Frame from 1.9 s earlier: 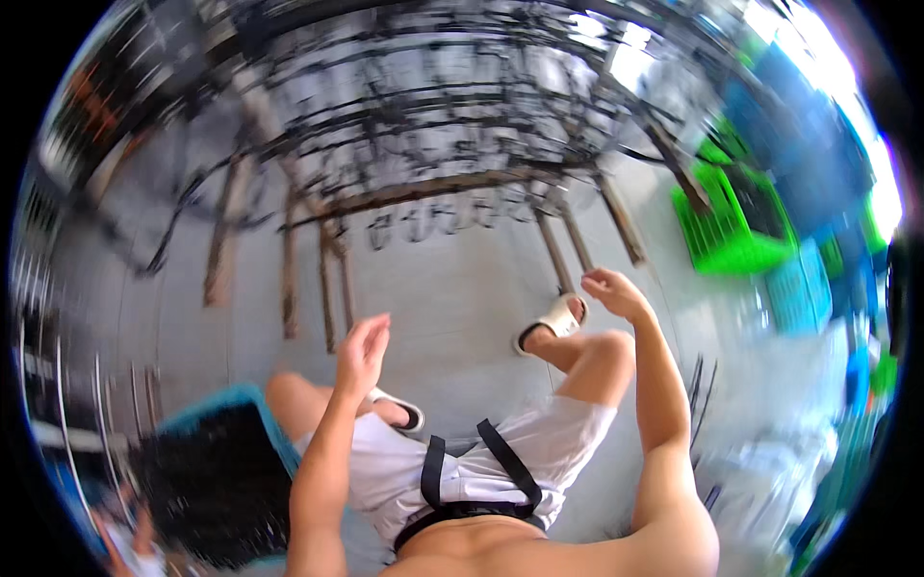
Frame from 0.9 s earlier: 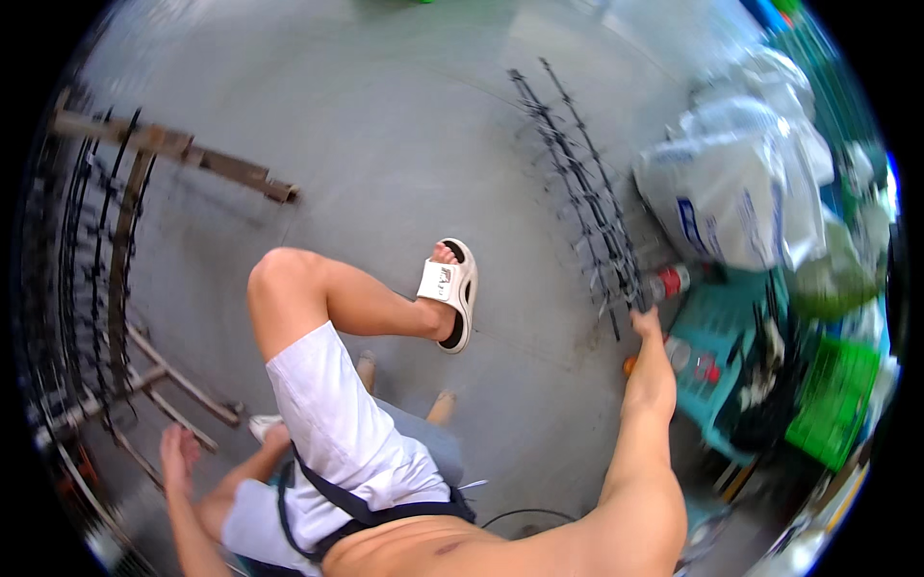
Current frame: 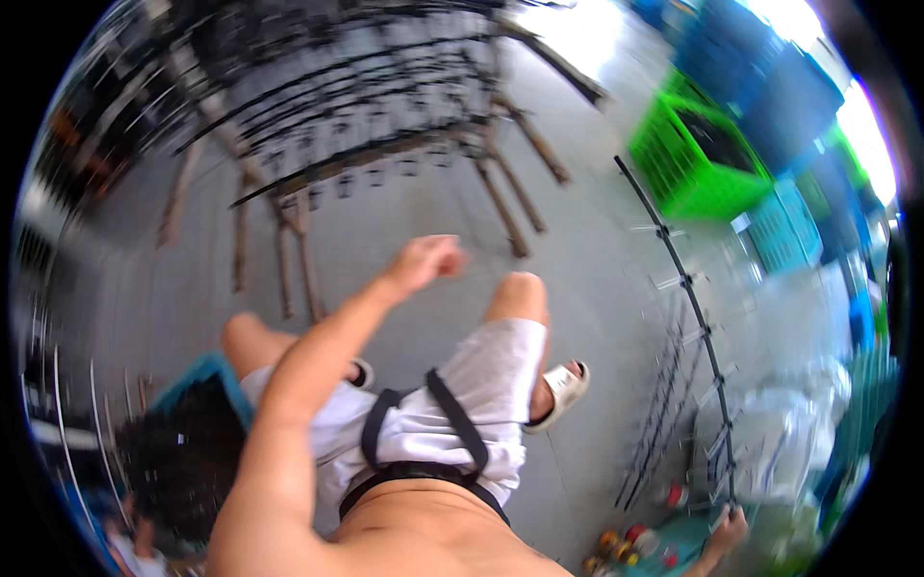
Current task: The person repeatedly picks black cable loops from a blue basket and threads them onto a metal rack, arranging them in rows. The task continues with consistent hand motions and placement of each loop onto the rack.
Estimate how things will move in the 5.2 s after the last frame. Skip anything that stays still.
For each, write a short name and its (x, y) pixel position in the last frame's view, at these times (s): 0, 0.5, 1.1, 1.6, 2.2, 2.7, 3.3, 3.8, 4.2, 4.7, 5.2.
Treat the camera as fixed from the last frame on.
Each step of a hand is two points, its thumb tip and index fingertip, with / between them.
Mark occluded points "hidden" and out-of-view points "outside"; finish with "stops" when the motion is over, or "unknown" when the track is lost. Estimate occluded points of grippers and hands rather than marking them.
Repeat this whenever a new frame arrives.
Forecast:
metal rod with wire clips: (703, 329) (401, 260) (384, 231) (408, 220) (317, 253) stops
black plastic glasses frames: hidden hidden hidden hidden hidden hidden (212, 465) (232, 452) (236, 439) (249, 423) (234, 358)
left hand: (452, 241)/(459, 261) (279, 254)/(296, 251) (271, 285)/(278, 284) (229, 462)/(221, 464) (246, 487)/(218, 499) (245, 479)/(212, 487) (220, 471)/(186, 471) (221, 454)/(206, 468) (222, 437)/(206, 431) (215, 431)/(205, 427) (233, 410)/(220, 422)
right hand: (728, 508)/(729, 518) (684, 285)/(704, 287) (576, 179)/(567, 166) (570, 187)/(574, 172) (518, 256)/(534, 227) (284, 403)/(273, 394) (201, 439)/(210, 458) (217, 434)/(218, 442) (218, 424)/(221, 435) (224, 412)/(228, 419) (223, 339)/(222, 351)

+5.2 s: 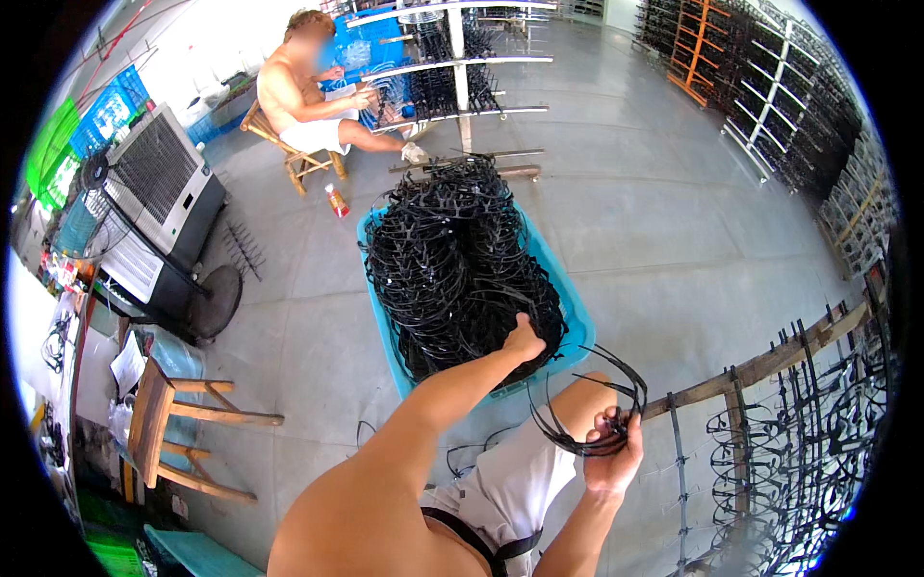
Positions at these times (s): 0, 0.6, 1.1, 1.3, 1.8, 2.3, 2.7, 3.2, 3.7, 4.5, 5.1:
black plastic glasses frame: hidden hidden hidden hidden (739, 487) (680, 441) stops
black plastic glasses frames: (618, 430) (630, 474) (636, 466) (640, 462) (605, 398) (616, 441) (615, 432) (623, 434) (634, 431) (629, 438) (626, 438)
left hand: (540, 344)/(524, 317) (582, 499)/(611, 434) (645, 431)/(658, 452) (642, 463)/(658, 456) (633, 433)/(642, 426) (635, 470)/(638, 464) (636, 468)/(639, 458) (631, 466)/(647, 444) (641, 464)/(642, 462) (643, 421)/(661, 415) (619, 471)/(647, 447)
right hand: (638, 419)/(626, 414) (661, 483)/(653, 465) (624, 494)/(649, 484) (636, 496)/(655, 483) (730, 504)/(727, 494) (692, 435)/(690, 435) (694, 435)/(692, 434) (684, 437)/(685, 435) (691, 436)/(687, 434) (627, 467)/(639, 451) (648, 551)/(628, 544)

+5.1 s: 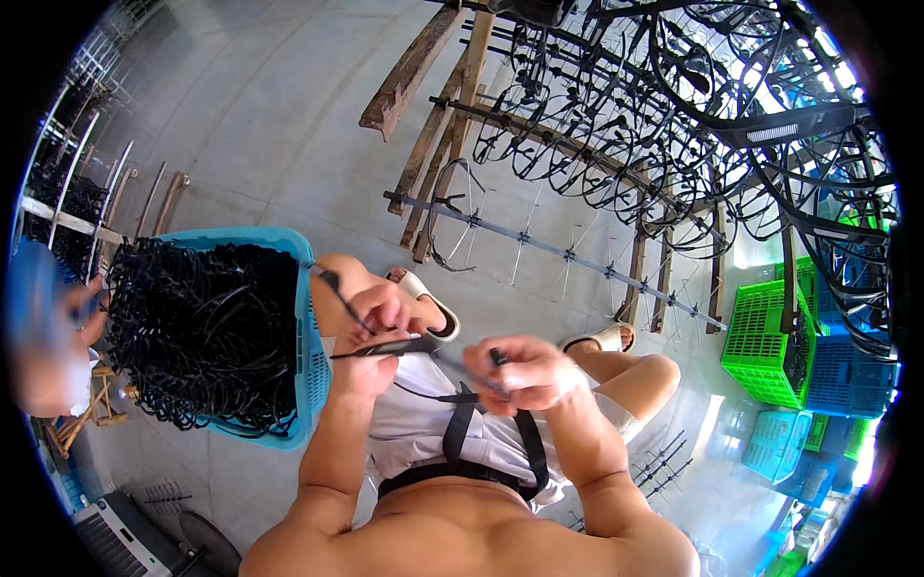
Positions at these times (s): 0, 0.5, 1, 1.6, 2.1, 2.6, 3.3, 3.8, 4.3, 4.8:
black plastic glasses frame: (476, 375) (502, 234) (509, 242) (515, 242) (508, 240) (499, 238) stops
black plastic glasses frames: (354, 310) (433, 307) (436, 300) (475, 270) (626, 338) (560, 250) (562, 253) (559, 254) (575, 271) (561, 261)
left hand: (394, 333)/(383, 288) (492, 292)/(490, 273) (504, 284)/(499, 268) (515, 265)/(513, 259) (506, 309)/(509, 301) (545, 305)/(538, 287) (540, 301)/(538, 291) (552, 297)/(549, 289) (572, 295)/(564, 282) (297, 308)/(271, 315)
right hand: (518, 362)/(497, 371) (517, 202)/(513, 205) (516, 214)/(518, 217) (538, 213)/(536, 208) (630, 335)/(609, 338) (568, 242)/(563, 247) (570, 257)/(565, 264) (577, 249)/(568, 256) (602, 238)/(587, 239) (552, 305)/(571, 285)

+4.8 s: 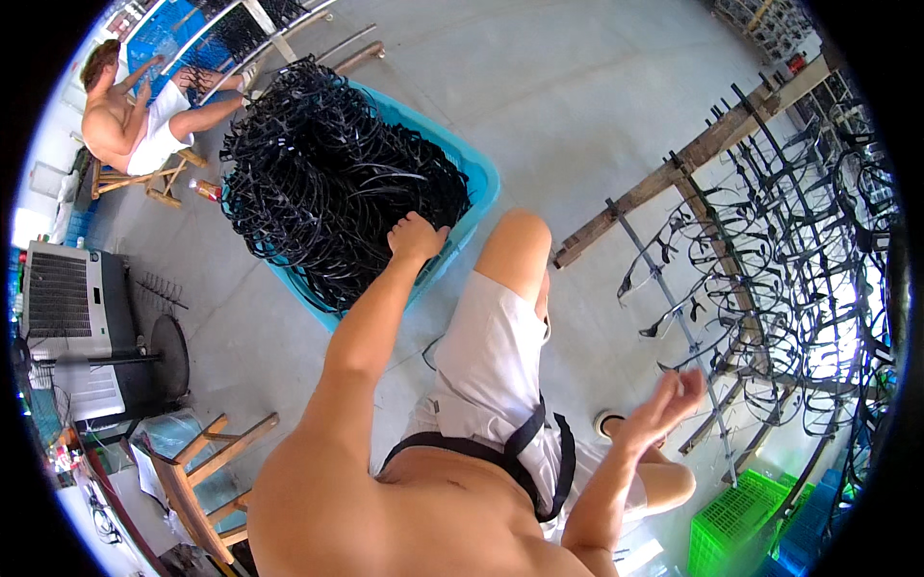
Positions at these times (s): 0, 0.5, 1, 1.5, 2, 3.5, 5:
black plastic glasses frames: (409, 206) (406, 209) (448, 242) (585, 385) (610, 397) (636, 378) (679, 361)
black plastic glasses frame: hidden hidden hidden (601, 443) (654, 472) (721, 374) (709, 390)
left hand: (443, 229)/(413, 217) (426, 215)/(429, 203) (472, 264)/(470, 239) (578, 413)/(588, 401) (599, 416)/(631, 402) (672, 402)/(671, 393) (689, 409)/(693, 396)
right hand: (673, 377)/(692, 371) (476, 277)/(479, 260) (481, 270)/(503, 231) (606, 443)/(579, 445) (640, 481)/(626, 468) (718, 368)/(714, 364) (727, 380)/(724, 378)

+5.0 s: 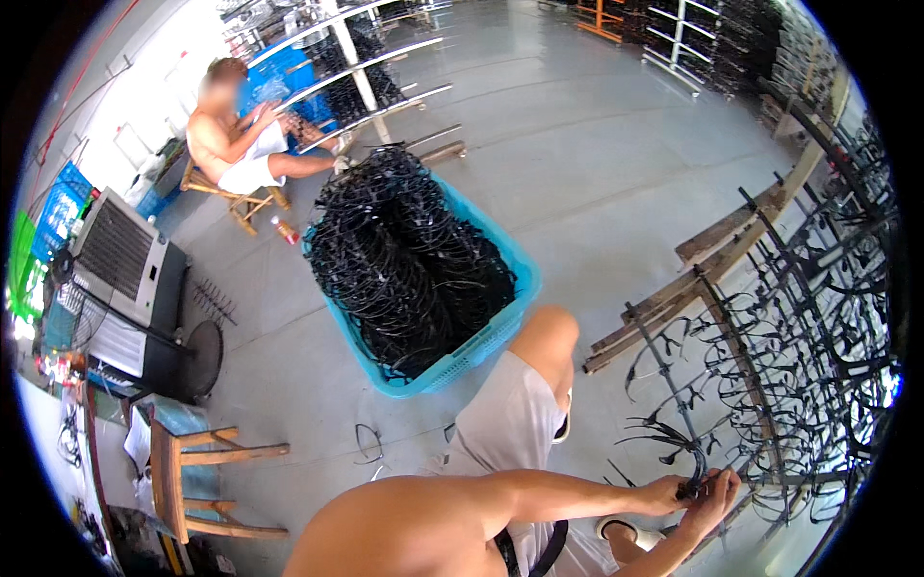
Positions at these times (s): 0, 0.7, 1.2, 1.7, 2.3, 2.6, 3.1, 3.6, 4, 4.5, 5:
black plastic glasses frames: (686, 459) (680, 455) (645, 515) (595, 532) (617, 439) (620, 445) (624, 478) (606, 461) (605, 501) (633, 517) (660, 499)
black plastic glasses frame: hidden hidden hidden hidden hidden hidden hidden (645, 524) outside (725, 495) (723, 494)
left hand: (690, 505)/(696, 493) (696, 495)/(699, 483) (614, 562)/(613, 558) (575, 557)/(551, 556) (622, 444)/(647, 419) (618, 463)/(624, 443) (617, 495)/(637, 480) (597, 494)/(620, 457) (584, 518)/(614, 508) (641, 548)/(651, 541) (674, 526)/(677, 520)
right hand: (731, 474)/(728, 473) (734, 470)/(733, 466) (639, 549)/(652, 515) (570, 558)/(609, 504) (610, 481)/(621, 457) (633, 469)/(632, 463) (633, 503)/(642, 495) (650, 539)/(640, 530) outside (739, 496)/(730, 496) (732, 498)/(723, 496)

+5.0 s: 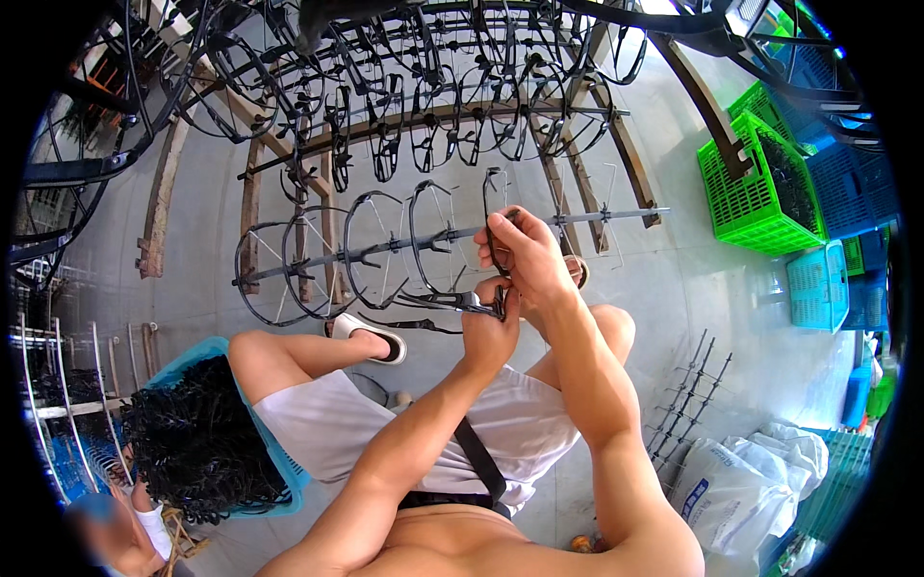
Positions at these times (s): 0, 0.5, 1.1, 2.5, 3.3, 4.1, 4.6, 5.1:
black plastic glasses frames: (462, 303) (462, 304) (463, 301) (458, 349) (470, 388) (526, 300) stops
black plastic glasses frame: hidden hidden hidden (654, 296) (556, 219) (552, 215) (559, 221) (559, 220)
left hand: (513, 290)/(506, 285) (509, 291)/(503, 288) (510, 286)/(502, 283) (497, 348)/(506, 299) (507, 400)/(531, 380) (565, 280)/(562, 271) (571, 275)/(560, 271) (568, 278)/(568, 279)
right hand: (497, 216)/(492, 226) (491, 213)/(487, 224) (500, 220)/(494, 231) (661, 308)/(635, 320) (565, 202)/(558, 211) (567, 204)/(564, 217) (574, 220)/(576, 234) (577, 216)/(572, 218)

